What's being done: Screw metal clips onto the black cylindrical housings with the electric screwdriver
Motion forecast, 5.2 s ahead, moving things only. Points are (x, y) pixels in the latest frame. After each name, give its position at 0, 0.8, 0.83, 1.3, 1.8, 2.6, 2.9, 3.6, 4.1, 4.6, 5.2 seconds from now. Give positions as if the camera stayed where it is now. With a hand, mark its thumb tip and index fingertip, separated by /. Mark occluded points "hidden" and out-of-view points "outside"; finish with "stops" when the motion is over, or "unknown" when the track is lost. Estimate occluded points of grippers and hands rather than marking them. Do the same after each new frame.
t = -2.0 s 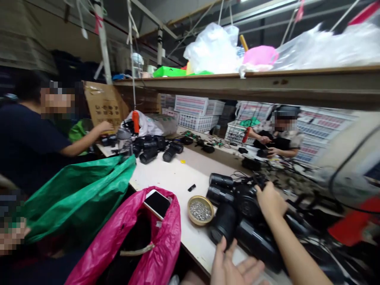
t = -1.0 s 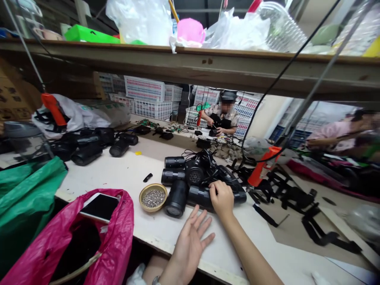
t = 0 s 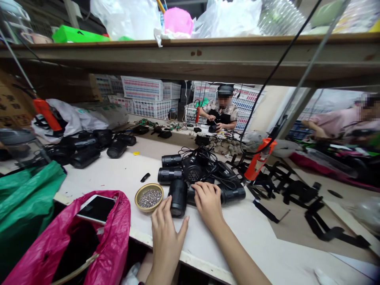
black cylindrical housing: (178, 197) (179, 204) (179, 204) (175, 204) (186, 210) (174, 201) (169, 203) (181, 205) (175, 201) (182, 211) (183, 211)
black cylindrical housing: (192, 170) (192, 170) (192, 170) (192, 170) (204, 175) (220, 171) (217, 173) stops
left hand: (183, 214)/(172, 196) (182, 215)/(173, 201) (182, 215)/(172, 202) (171, 213)/(162, 201) (178, 231)/(175, 208) (168, 216)/(156, 200) (158, 224)/(147, 203) (176, 218)/(164, 201) (174, 222)/(157, 205) (182, 225)/(174, 204) (186, 222)/(176, 205)
right hand: (197, 192)/(191, 186) (203, 190)/(197, 182) (203, 190)/(197, 182) (204, 188)/(209, 178) (206, 182)/(216, 170) (220, 179)/(235, 170) (219, 179)/(231, 169) (220, 180)/(232, 169) (220, 181)/(232, 169) (221, 181)/(232, 169) (292, 197)/(291, 193)

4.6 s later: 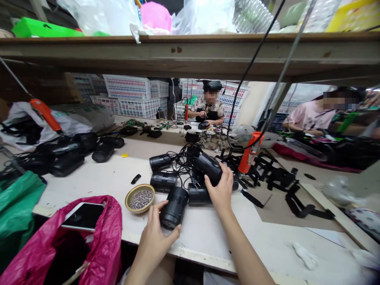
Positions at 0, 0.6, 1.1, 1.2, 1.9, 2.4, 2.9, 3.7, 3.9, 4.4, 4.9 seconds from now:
black metal clip bracket: (255, 200) (255, 200) (279, 204) (279, 204) (194, 212) (179, 205) (174, 203) (177, 201) (180, 202) (182, 200) (180, 203)
left hand: (175, 221)/(166, 202) (179, 217)/(168, 203) (178, 216)/(168, 202) (176, 216)/(167, 202) (172, 209)/(164, 201) (174, 222)/(166, 206) (173, 223)/(163, 206) (153, 200)/(152, 196) unknown
right hand: (210, 175)/(220, 163) (272, 183)/(272, 180) (244, 182)/(248, 189) (251, 178)/(254, 187) (198, 196)/(203, 208) (184, 196)/(189, 208) (182, 199)/(178, 198) (191, 204)/(189, 198) (192, 203)/(188, 197) (188, 200)/(188, 196) (193, 198)/(188, 197)

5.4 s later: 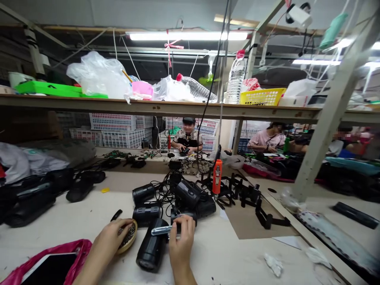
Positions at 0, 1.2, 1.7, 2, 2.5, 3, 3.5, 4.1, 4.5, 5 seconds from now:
orange electric screwdriver: (217, 177) (205, 214) (210, 221) (208, 223) (206, 222) (205, 224) (208, 226) (207, 228) (213, 220) (180, 193)
right hand: (179, 225)/(174, 226) (193, 218)/(196, 212) (198, 225)/(200, 216) (196, 226)/(198, 218) (194, 227)/(197, 215) (193, 227)/(196, 219) (196, 230)/(198, 221) (194, 232)/(200, 219) (197, 227)/(202, 215) (167, 200)/(171, 193)

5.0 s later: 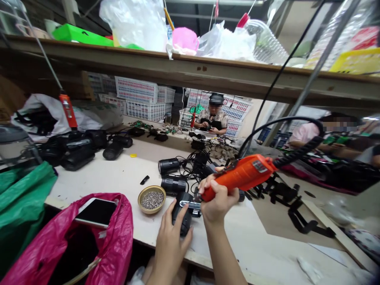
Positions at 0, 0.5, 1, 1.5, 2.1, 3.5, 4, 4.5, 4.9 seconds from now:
orange electric screwdriver: (239, 177) (224, 172) (220, 172) (201, 163) (190, 162) (245, 201) (232, 194) (239, 203) (246, 201)
left hand: (185, 224)/(187, 203) (184, 226)/(189, 204) (184, 226)/(190, 204) (183, 227)/(189, 205) (183, 227)/(190, 205) (153, 190)/(160, 186) (166, 242)/(170, 231) (176, 234)/(177, 236) (173, 240)/(171, 241)
right hand: (213, 179)/(217, 173) (203, 176)/(208, 170) (200, 176)/(205, 170) (186, 172)/(186, 167) (181, 174)/(180, 169) (225, 204)/(228, 192) (207, 206)/(207, 195) (216, 209)/(213, 198) (218, 210)/(215, 195)

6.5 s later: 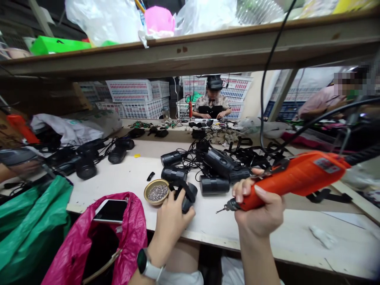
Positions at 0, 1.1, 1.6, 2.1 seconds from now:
black cylindrical housing: (186, 197) (191, 204) stops
orange electric screwdriver: (292, 180) (253, 177) stops
left hand: (186, 207)/(186, 187) (191, 209)/(191, 193) stops
right hand: (256, 188)/(253, 178) (221, 182)/(225, 170) (221, 180)/(225, 169) (220, 179)/(222, 173)

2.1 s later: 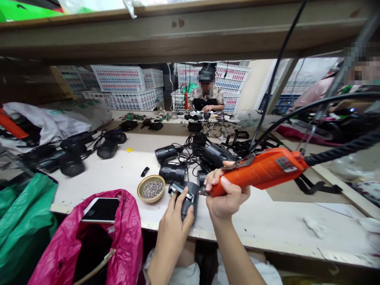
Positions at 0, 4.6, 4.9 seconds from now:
orange electric screwdriver: (257, 173) (239, 143) (239, 143)
right hand: (221, 177)/(224, 169) (256, 164)/(259, 164) (250, 167)/(252, 165)

